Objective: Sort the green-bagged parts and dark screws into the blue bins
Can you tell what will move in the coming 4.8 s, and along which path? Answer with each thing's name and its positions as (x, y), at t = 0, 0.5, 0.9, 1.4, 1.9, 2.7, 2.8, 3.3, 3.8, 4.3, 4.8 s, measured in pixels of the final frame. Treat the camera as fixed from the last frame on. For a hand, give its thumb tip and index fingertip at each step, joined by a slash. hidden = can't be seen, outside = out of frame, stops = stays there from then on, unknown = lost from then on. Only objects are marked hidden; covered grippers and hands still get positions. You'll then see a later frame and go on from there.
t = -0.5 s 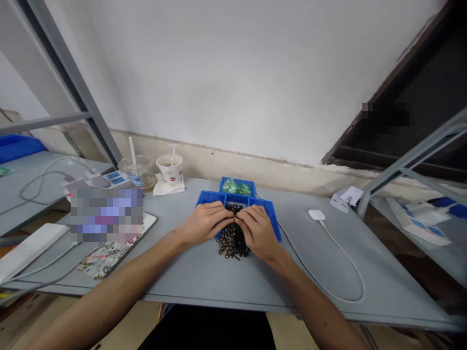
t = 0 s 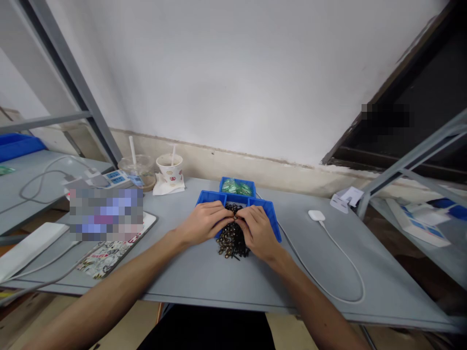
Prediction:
dark screw with nut: (235, 218) (235, 218) (235, 217) (230, 209) hidden hidden hidden hidden hidden hidden hidden
left hand: (231, 221)/(233, 219) (231, 220)/(234, 218) (232, 221)/(234, 221) (229, 212)/(229, 211) (215, 197)/(215, 192) (232, 221)/(235, 218) (232, 224)/(234, 220) (229, 220)/(234, 219) stops
right hand: (239, 218)/(235, 219) (239, 219)/(235, 219) (238, 219)/(234, 221) (236, 221)/(233, 224) (226, 251)/(232, 251) (239, 219)/(236, 222) (238, 222)/(235, 224) (237, 219)/(233, 218) stops

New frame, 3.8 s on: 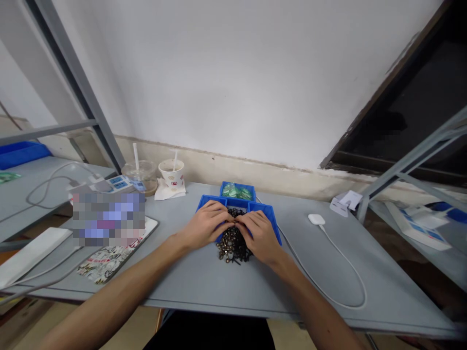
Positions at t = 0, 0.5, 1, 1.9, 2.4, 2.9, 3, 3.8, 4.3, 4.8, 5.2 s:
dark screw with nut: hidden hidden hidden hidden hidden hidden (220, 256) (235, 226) stops
left hand: (233, 224)/(234, 222) (233, 224)/(234, 223) (232, 222)/(233, 222) (232, 223)/(232, 223) (217, 202)/(213, 205) (222, 206)/(222, 206) (225, 210)/(225, 211) (232, 226)/(236, 225) (232, 225)/(234, 225) stops
right hand: (238, 222)/(235, 223) (239, 223)/(235, 222) (239, 224)/(235, 223) (238, 223)/(239, 234) (226, 265)/(229, 264) (224, 262)/(229, 265) (223, 258)/(226, 261) (239, 227)/(235, 230) (239, 226)/(235, 224) (238, 227)/(236, 231) (238, 226)/(237, 231)

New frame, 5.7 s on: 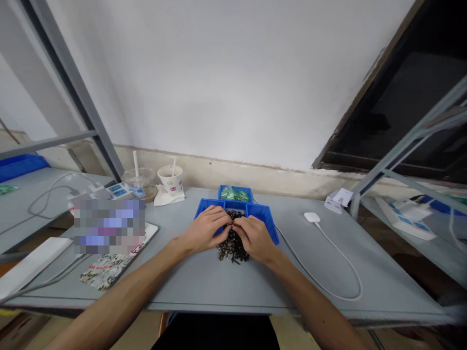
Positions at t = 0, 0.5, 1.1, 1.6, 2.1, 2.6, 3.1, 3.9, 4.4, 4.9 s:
left hand: (229, 226)/(231, 228) (230, 225)/(230, 228) (231, 226)/(232, 229) (217, 206)/(217, 207) (225, 215)/(228, 214) (233, 228)/(233, 224) stops
right hand: (235, 226)/(232, 228) (236, 227)/(233, 223) (236, 226)/(232, 227) (230, 241)/(231, 243) (231, 243)/(233, 246) (238, 224)/(234, 226) (237, 223)/(232, 221) (237, 224)/(233, 227) (239, 223)/(233, 222) (237, 224)/(233, 227)

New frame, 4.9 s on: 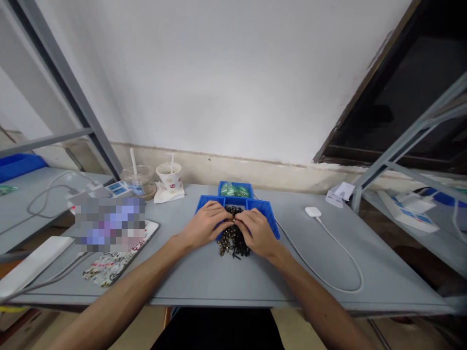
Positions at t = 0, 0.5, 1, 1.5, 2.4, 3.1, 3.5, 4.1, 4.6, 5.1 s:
dark screw with nut: hidden hidden hidden hidden hidden (220, 254) (239, 217) (234, 217) stops
left hand: (233, 222)/(233, 222) (233, 223)/(232, 223) (228, 216)/(228, 215) (214, 198)/(215, 195) (227, 215)/(234, 211) (227, 216)/(234, 215) (231, 222)/(239, 215) (233, 220)/(234, 221) stops
right hand: (237, 220)/(233, 223) (237, 221)/(233, 222) (232, 226)/(233, 230) (225, 255)/(226, 257) (224, 258)/(224, 258) (221, 256)/(219, 256) (242, 218)/(241, 220) (239, 220)/(234, 221) (238, 222)/(235, 222) (239, 222)/(237, 224)

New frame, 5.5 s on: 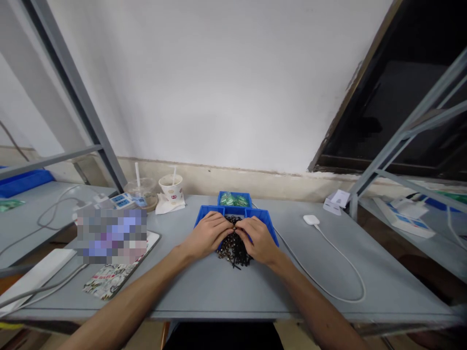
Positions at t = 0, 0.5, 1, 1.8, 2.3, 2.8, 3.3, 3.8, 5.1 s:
dark screw with nut: hidden hidden hidden hidden hidden (229, 238) (234, 228) stops
left hand: (231, 231)/(233, 233) (232, 230)/(233, 231) (232, 232)/(234, 233) (218, 212)/(218, 210) (224, 218)/(228, 216) (226, 222)/(232, 217) (231, 231)/(234, 231) (232, 232)/(233, 232) (232, 231)/(234, 228)
right hand: (238, 229)/(234, 230) (238, 229)/(233, 228) (236, 230)/(234, 234) (226, 258)/(230, 256) (226, 260)/(230, 260) (231, 241)/(229, 244) (239, 232)/(233, 231) stops

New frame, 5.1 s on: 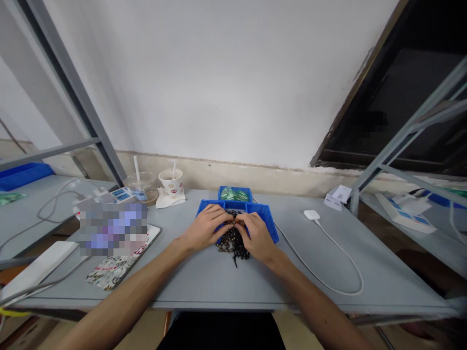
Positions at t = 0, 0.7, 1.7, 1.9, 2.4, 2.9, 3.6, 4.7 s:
left hand: (232, 225)/(235, 222) (234, 228)/(233, 225) (218, 208)/(222, 209) (220, 210)/(224, 210) (223, 213)/(227, 213) (229, 221)/(233, 220) (231, 225)/(233, 225) (232, 226)/(234, 225)
right hand: (238, 223)/(234, 225) (237, 225)/(232, 226) (229, 238)/(231, 242) (227, 250)/(229, 251) (226, 251)/(226, 253) (238, 227)/(233, 228) stops

